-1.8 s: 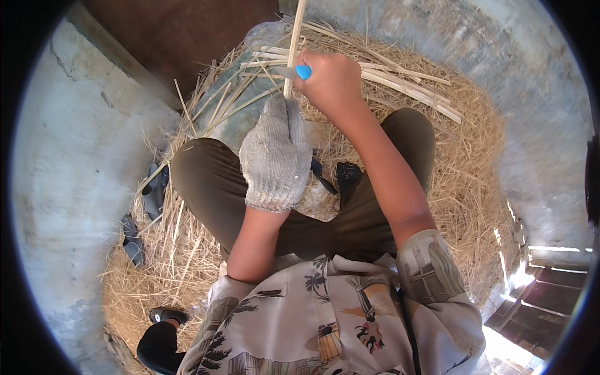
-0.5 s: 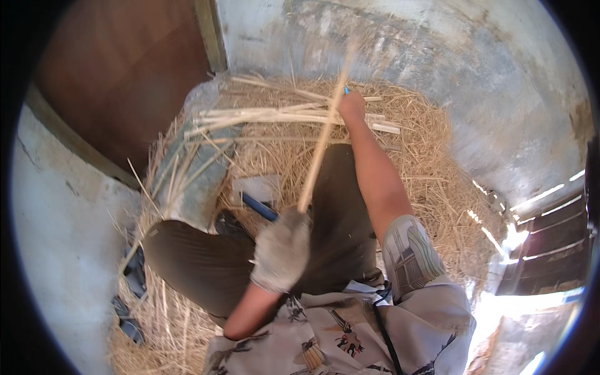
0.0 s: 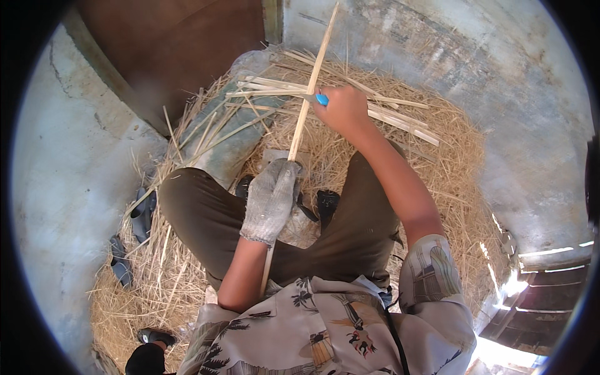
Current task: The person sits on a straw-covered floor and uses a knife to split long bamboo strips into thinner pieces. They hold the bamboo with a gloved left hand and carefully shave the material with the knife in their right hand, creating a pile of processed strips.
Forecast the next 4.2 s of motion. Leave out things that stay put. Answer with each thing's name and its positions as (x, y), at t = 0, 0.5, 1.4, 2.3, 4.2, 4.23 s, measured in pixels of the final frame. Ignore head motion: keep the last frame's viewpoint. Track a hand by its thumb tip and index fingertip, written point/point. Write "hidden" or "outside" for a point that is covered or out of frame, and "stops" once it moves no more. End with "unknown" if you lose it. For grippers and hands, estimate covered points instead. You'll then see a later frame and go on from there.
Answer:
long bamboo strip: (295, 146) (301, 152) (287, 167) (300, 170) (311, 181) (311, 181)
blue utility knife: (332, 101) (342, 95) (367, 81) (346, 83) (372, 85) (372, 85)
left hand: (293, 166)/(301, 173) (301, 175)/(298, 175) (274, 230)/(273, 231) (286, 240)/(281, 237) (292, 246)/(287, 247) (292, 246)/(288, 247)
right hand: (317, 100)/(322, 99) (332, 89)/(333, 88) (355, 76)/(357, 81) (341, 84)/(342, 87) (365, 59)/(355, 64) (365, 59)/(355, 63)

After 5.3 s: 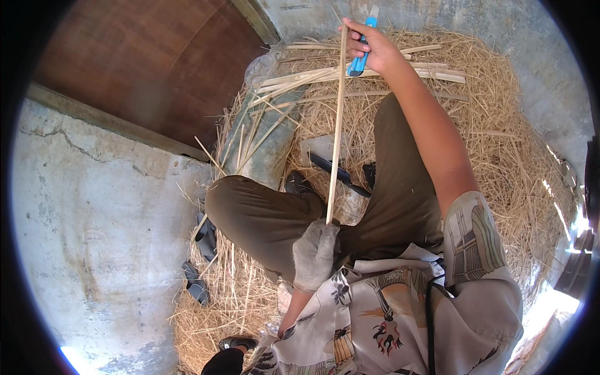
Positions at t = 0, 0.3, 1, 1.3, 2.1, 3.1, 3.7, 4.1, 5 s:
long bamboo strip: (336, 159) (334, 154) (312, 177) (306, 183) (312, 181) (311, 182) (301, 176) (322, 177) (305, 185)
blue utility knife: (364, 44) (362, 43) (345, 56) (324, 84) (343, 49) (331, 52) (318, 78) (368, 30) (323, 59)
left hand: (331, 226)/(336, 228) (329, 217)/(336, 217) (318, 102)/(321, 108) (304, 105)/(309, 110) (312, 108)/(317, 112) (317, 115)/(327, 121) (290, 107)/(306, 117) (317, 113)/(333, 131) (299, 114)/(302, 119)
right hand: (347, 20)/(337, 28) (348, 19)/(334, 26) (325, 54)/(330, 55) (308, 88)/(311, 84) (333, 44)/(343, 52) (326, 50)/(336, 56) (293, 70)/(311, 77) (356, 32)/(365, 39) (304, 45)/(317, 57)

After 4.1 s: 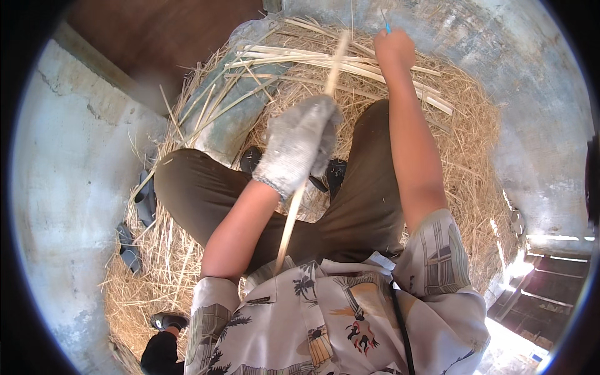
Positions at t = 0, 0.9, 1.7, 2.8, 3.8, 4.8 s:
long bamboo strip: (307, 169) (279, 170) (281, 172) (265, 170) (291, 153) (295, 154)
blue utility knife: (389, 36) (337, 45) (334, 53) (304, 72) (351, 47) (361, 48)
left hand: (324, 99)/(333, 123) (298, 93)/(295, 98) (304, 106)/(300, 102) (279, 93)/(279, 98) (306, 107)/(312, 116) (310, 119)/(302, 121)
right hand: (377, 32)/(381, 43) (325, 24)/(331, 41) (314, 42)/(323, 57) (285, 63)/(297, 71) (338, 16)/(326, 26) (349, 41)/(352, 50)

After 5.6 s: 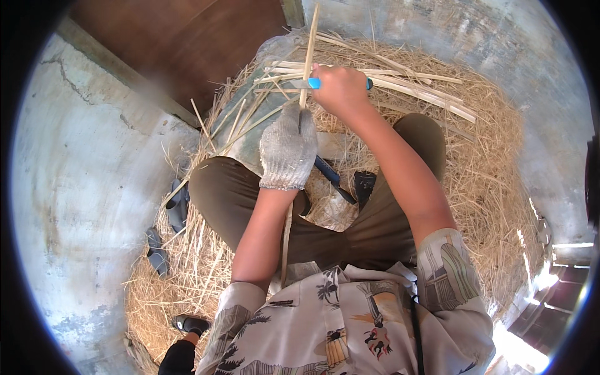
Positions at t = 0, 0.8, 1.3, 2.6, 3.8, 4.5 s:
long bamboo strip: (295, 150) (323, 152) (328, 162) (334, 152) (360, 155) (347, 144)
blue utility knife: (328, 83) (370, 56) (396, 52) (371, 62) (427, 63) (394, 58)
left hand: (307, 113)/(302, 114) (334, 134)/(328, 132) (342, 141)/(344, 146) (348, 124)/(345, 132) (369, 141)/(363, 139) (358, 127)/(354, 143)
right hand: (316, 70)/(323, 79) (363, 43)/(366, 54) (384, 45)/(384, 58) (359, 59)/(371, 68) (417, 48)/(417, 56) (375, 34)/(372, 44)

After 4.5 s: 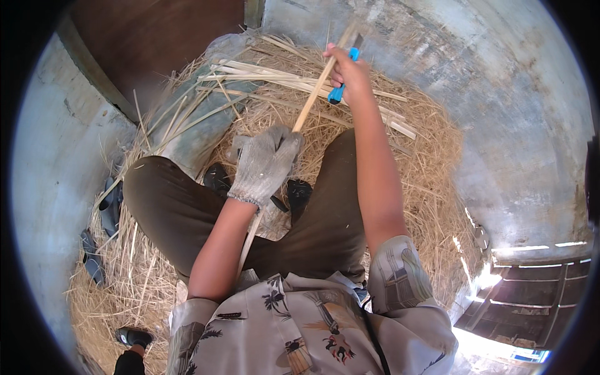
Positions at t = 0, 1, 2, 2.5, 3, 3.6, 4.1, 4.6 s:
long bamboo strip: (286, 153) (287, 158) (275, 146) (299, 174) (282, 156) (308, 184) (320, 188) (294, 161)
blue utility knife: (346, 71) (346, 73) (326, 72) (375, 65) (345, 72) (381, 80) (372, 74) (362, 66)
left hand: (299, 137)/(293, 153) (296, 149)/(287, 147) (286, 135)/(282, 138) (307, 168)/(299, 164) (293, 150)/(285, 148) (311, 188)/(300, 182) (319, 195)/(310, 183) (299, 149)/(311, 155)
right hand: (333, 46)/(327, 54) (350, 39)/(335, 46) (310, 67)/(317, 73) (366, 59)/(366, 69) (332, 64)/(334, 71) (375, 74)/(374, 84) (366, 91)/(372, 94) (351, 53)/(349, 63)

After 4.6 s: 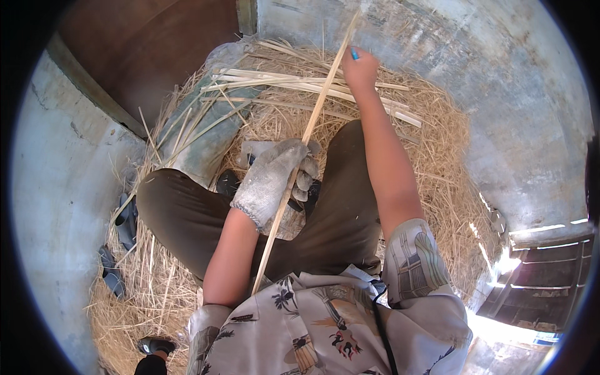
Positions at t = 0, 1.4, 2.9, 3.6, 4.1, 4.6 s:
long bamboo strip: (299, 159) (325, 159) (310, 170) (325, 171) (294, 160) (328, 170)
blue utility knife: (357, 60) (384, 83) (381, 76) (376, 70) (340, 72) (382, 75)
left hand: (302, 147)/(315, 152) (323, 159)/(331, 179) (314, 163)/(312, 174) (324, 180)/(328, 189) (299, 156)/(303, 173) (327, 175)/(324, 187)
right hand: (345, 48)/(345, 59) (379, 69)/(377, 78) (370, 69)/(371, 80) (366, 65)/(367, 72) (326, 66)/(331, 70) (365, 71)/(370, 77)

